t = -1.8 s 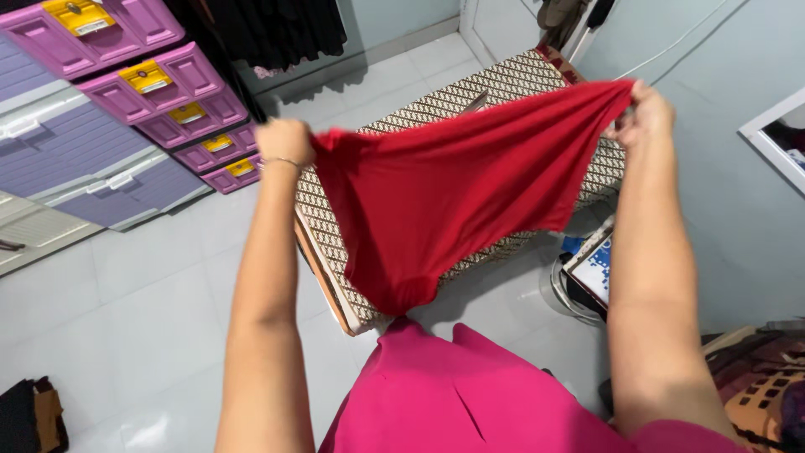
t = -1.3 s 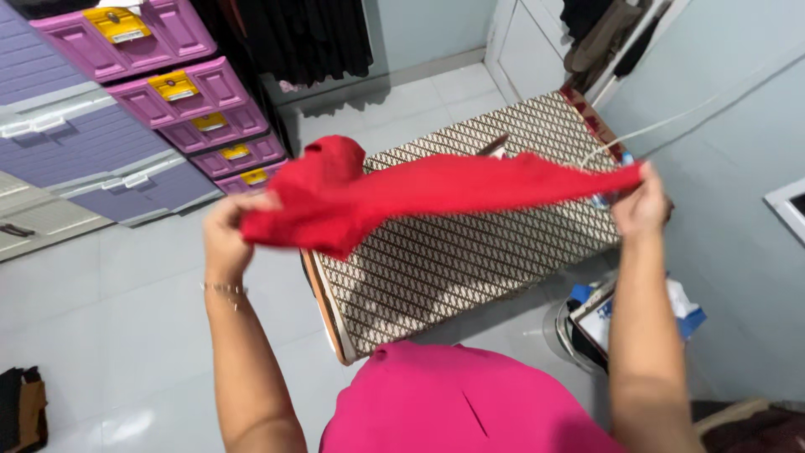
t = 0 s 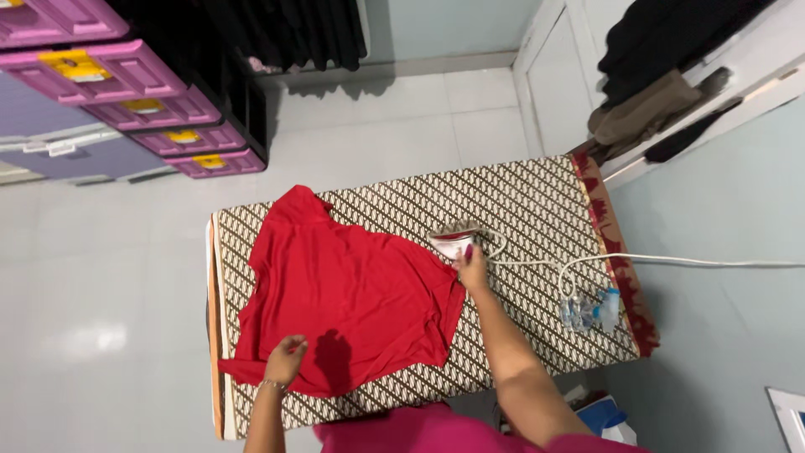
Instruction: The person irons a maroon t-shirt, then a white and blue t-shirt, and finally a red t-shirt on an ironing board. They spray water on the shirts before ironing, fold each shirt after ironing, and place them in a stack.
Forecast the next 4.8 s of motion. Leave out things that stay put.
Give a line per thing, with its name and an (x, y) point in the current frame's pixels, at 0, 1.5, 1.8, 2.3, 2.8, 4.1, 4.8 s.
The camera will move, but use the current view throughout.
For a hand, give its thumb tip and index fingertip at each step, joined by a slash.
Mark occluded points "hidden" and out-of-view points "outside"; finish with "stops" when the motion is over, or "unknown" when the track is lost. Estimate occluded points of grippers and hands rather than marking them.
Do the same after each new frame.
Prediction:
red t-shirt: (346, 302) (276, 348) (267, 394) outside outside (359, 373) (271, 164)
white and magenta iron: (457, 243) (525, 238) stops
left hand: (308, 341)/(304, 335) (352, 309)/(354, 284) (313, 337)/(322, 321) (226, 417)/(221, 423) (205, 452)/outside (160, 344)/(157, 319) outside
right hand: (457, 246)/(463, 240) (388, 298)/(383, 297) (369, 304)/(359, 301) (278, 384)/(280, 373) (295, 397)/(283, 386) (624, 260)/(633, 241) (557, 99)/(564, 91)

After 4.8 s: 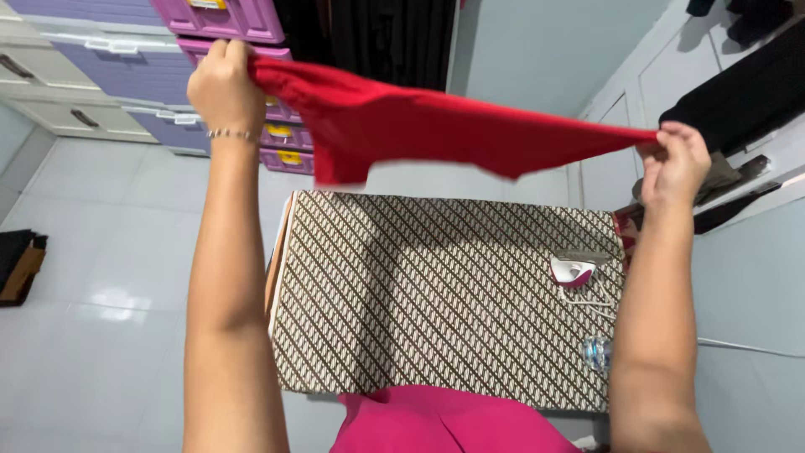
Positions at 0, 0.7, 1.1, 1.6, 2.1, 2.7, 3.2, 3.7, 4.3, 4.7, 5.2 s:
red t-shirt: (434, 126) (420, 287) (416, 300) (414, 297) (425, 310) (417, 310) (420, 316) (406, 318) (413, 305) stops
left hand: (242, 69)/(249, 63) (310, 365)/(319, 359) (287, 378)/(297, 372) (305, 320)/(299, 319) (327, 266)/(315, 271) (299, 255)/(293, 261) (306, 242)/(304, 243) (372, 288)/(366, 266) (332, 346)/(321, 328) (303, 379)/(295, 388) (303, 396)/(299, 405)
right hand: (660, 135)/(667, 130) (530, 345)/(537, 333) (522, 387)/(534, 366) (509, 343)/(513, 331) (492, 310)/(496, 310) (507, 262)/(512, 260) (511, 236)/(519, 237) (434, 277)/(437, 258) (464, 345)/(483, 329) (512, 376)/(528, 383) (448, 383)/(450, 377)

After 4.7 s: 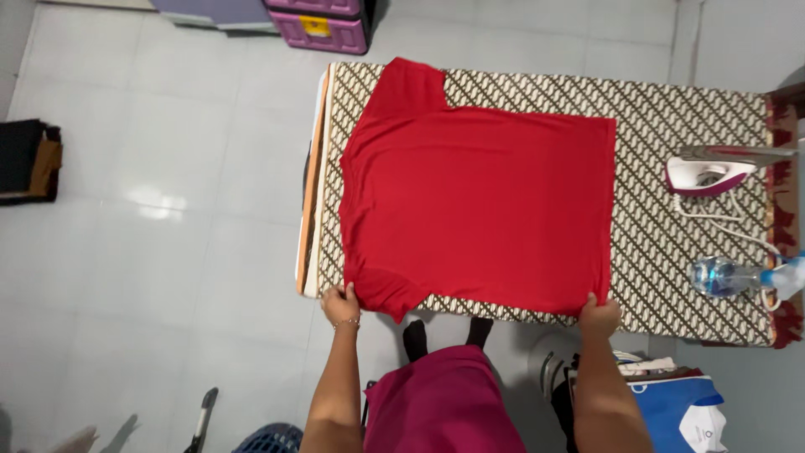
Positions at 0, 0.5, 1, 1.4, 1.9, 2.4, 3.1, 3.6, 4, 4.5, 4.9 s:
clear spray bottle with blue nozzle: (742, 277) (742, 277) (742, 277) (742, 277) (742, 277) (742, 277) (626, 295) (547, 306) (503, 270) (538, 340) (657, 370)
left hand: (351, 282)/(344, 291) (353, 299)/(349, 308) (348, 306)/(345, 311) (341, 293)/(335, 285) (391, 277)/(370, 225) (456, 333)/(466, 292) (476, 349)/(465, 312) (437, 352)/(419, 331) (374, 341)/(357, 322) (371, 326)/(359, 305) (439, 304)/(428, 282)
right hand: (591, 283)/(611, 292) (519, 291)/(521, 284) (410, 320)/(400, 316) (412, 306)/(414, 299) (528, 272)/(557, 252) (722, 283)/(790, 299) (618, 290)/(617, 268) (517, 302)/(518, 295) (480, 248)/(483, 240) (510, 316)/(512, 307) (640, 335)/(642, 322)

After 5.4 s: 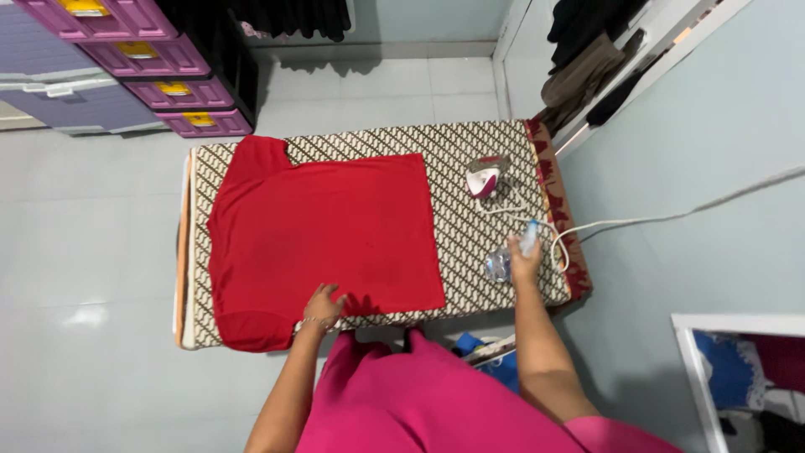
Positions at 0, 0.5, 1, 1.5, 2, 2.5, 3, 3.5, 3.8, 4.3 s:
white and magenta iron: (484, 179) (484, 179) (480, 164) (399, 208) (417, 189) (418, 180) (411, 228) (421, 279) (399, 266) (286, 270)
clear spray bottle with blue nozzle: (509, 258) (544, 263) stops
left hand: (344, 297)/(334, 286) (356, 295)/(342, 281) (374, 279)/(341, 254) (381, 284)/(346, 251) (382, 283)/(348, 253) (382, 281)/(348, 251) (378, 278)/(349, 254) (254, 325)/(235, 330) (243, 325)/(218, 338) (238, 337)/(236, 347)
right hand: (506, 233)/(522, 227) (489, 226)/(500, 235) (462, 173)/(478, 167) (390, 204)/(407, 209) (412, 176)/(427, 184) (410, 167)/(427, 174) (405, 217)/(422, 222) (418, 265)/(434, 273) (392, 254)/(413, 261) (277, 271)/(294, 262)

